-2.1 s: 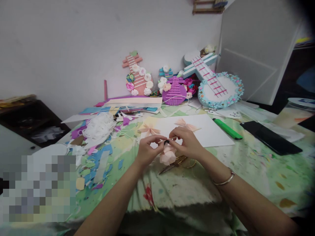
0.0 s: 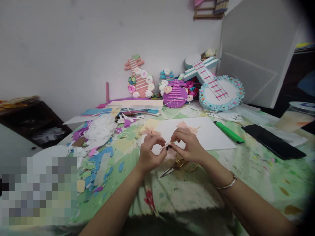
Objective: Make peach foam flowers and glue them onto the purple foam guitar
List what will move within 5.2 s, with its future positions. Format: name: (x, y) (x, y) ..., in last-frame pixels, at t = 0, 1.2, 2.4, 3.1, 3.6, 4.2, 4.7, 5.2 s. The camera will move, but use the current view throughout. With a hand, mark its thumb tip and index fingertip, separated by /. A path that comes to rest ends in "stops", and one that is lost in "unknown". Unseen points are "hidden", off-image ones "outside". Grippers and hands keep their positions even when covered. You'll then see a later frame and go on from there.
peach foam flower: (169, 153) (169, 147) (170, 149) stops

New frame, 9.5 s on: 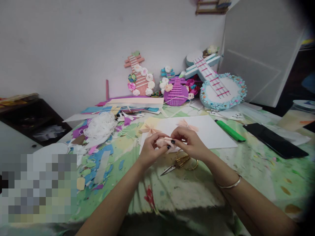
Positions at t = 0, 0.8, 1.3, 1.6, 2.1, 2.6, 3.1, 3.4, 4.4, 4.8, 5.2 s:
left hand: (169, 148)/(169, 139) (165, 142)/(169, 136) (163, 139)/(168, 136) (162, 139)/(167, 136) (169, 151)/(169, 134) (170, 147)/(167, 139) (170, 149)/(167, 139) stops

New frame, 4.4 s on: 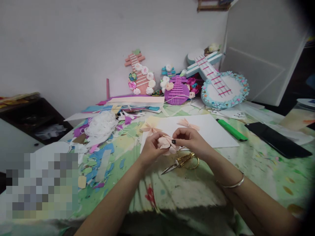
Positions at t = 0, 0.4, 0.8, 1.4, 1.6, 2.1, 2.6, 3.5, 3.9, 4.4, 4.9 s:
peach foam flower: (167, 144) (167, 144) (167, 144) (164, 138) (158, 135) (154, 133) (155, 134) (158, 136) stops
thin wooden skewer: (187, 146) (187, 146) (187, 146) (188, 144) (188, 143) (192, 135) (188, 138) (181, 139) (181, 141) (181, 136) (182, 137)
left hand: (172, 149)/(168, 139) (173, 149)/(168, 139) (173, 149)/(169, 139) (166, 143)/(162, 133) (161, 138)/(159, 131) (157, 133)/(157, 130) (158, 135)/(156, 128) (162, 138)/(159, 132) (162, 139)/(161, 133) (161, 137)/(158, 129) (162, 138)/(159, 130)
right hand: (173, 142)/(174, 141) (173, 143)/(174, 141) (173, 142)/(174, 141) (174, 141)/(172, 136) (174, 141)/(173, 137) (182, 132)/(180, 130) (181, 136)/(176, 134) (177, 138)/(172, 138) (175, 140)/(170, 140) (179, 136)/(175, 135) (178, 136)/(174, 135)

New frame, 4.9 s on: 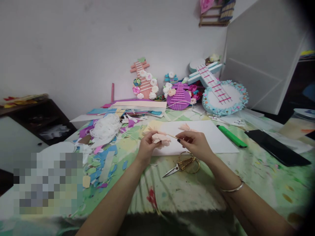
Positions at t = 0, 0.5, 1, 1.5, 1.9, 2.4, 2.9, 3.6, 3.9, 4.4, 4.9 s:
peach foam flower: (161, 139) (163, 141) (164, 141) (165, 141) (167, 143) (168, 145) (163, 142) (159, 138) stops
thin wooden skewer: (183, 141) (184, 142) (187, 143) (190, 143) (192, 142) (190, 142) (186, 145) (190, 143) stops
left hand: (164, 142)/(161, 134) (165, 144)/(163, 136) (167, 145)/(164, 135) (167, 145)/(165, 134) (170, 147)/(168, 137) (170, 151)/(170, 139) (168, 144)/(166, 139) (160, 136)/(160, 131) (162, 137)/(161, 131) (164, 139)/(162, 132) (164, 139)/(162, 133)
right hand: (180, 140)/(176, 140) (179, 140)/(176, 140) (179, 140)/(177, 139) (180, 140)/(176, 138) (179, 139)/(175, 138) (179, 140)/(174, 139) (177, 144)/(171, 141) (177, 140)/(171, 137) stops

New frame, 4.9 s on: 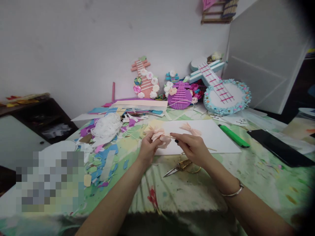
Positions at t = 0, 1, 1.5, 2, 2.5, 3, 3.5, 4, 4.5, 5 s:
peach foam flower: (161, 138) (158, 137) (158, 137) (162, 140) (161, 138) (158, 136) (160, 138) (163, 140) (163, 140) (167, 142)
left hand: (165, 138)/(163, 132) (159, 134)/(159, 130) (160, 136)/(159, 134) (164, 139)/(163, 136) (163, 138)/(161, 136) (157, 133)/(158, 130) (162, 137)/(161, 134) (166, 141)/(162, 135) (166, 140)/(162, 134) (168, 141)/(168, 136)
right hand: (180, 141)/(171, 135) (177, 143)/(170, 140) (177, 142)/(171, 139) (176, 142)/(172, 143) (176, 143)/(171, 142) (178, 142)/(174, 141) (178, 141)/(174, 141) (178, 140)/(174, 142) (177, 143)/(173, 144) (180, 138)/(176, 134)

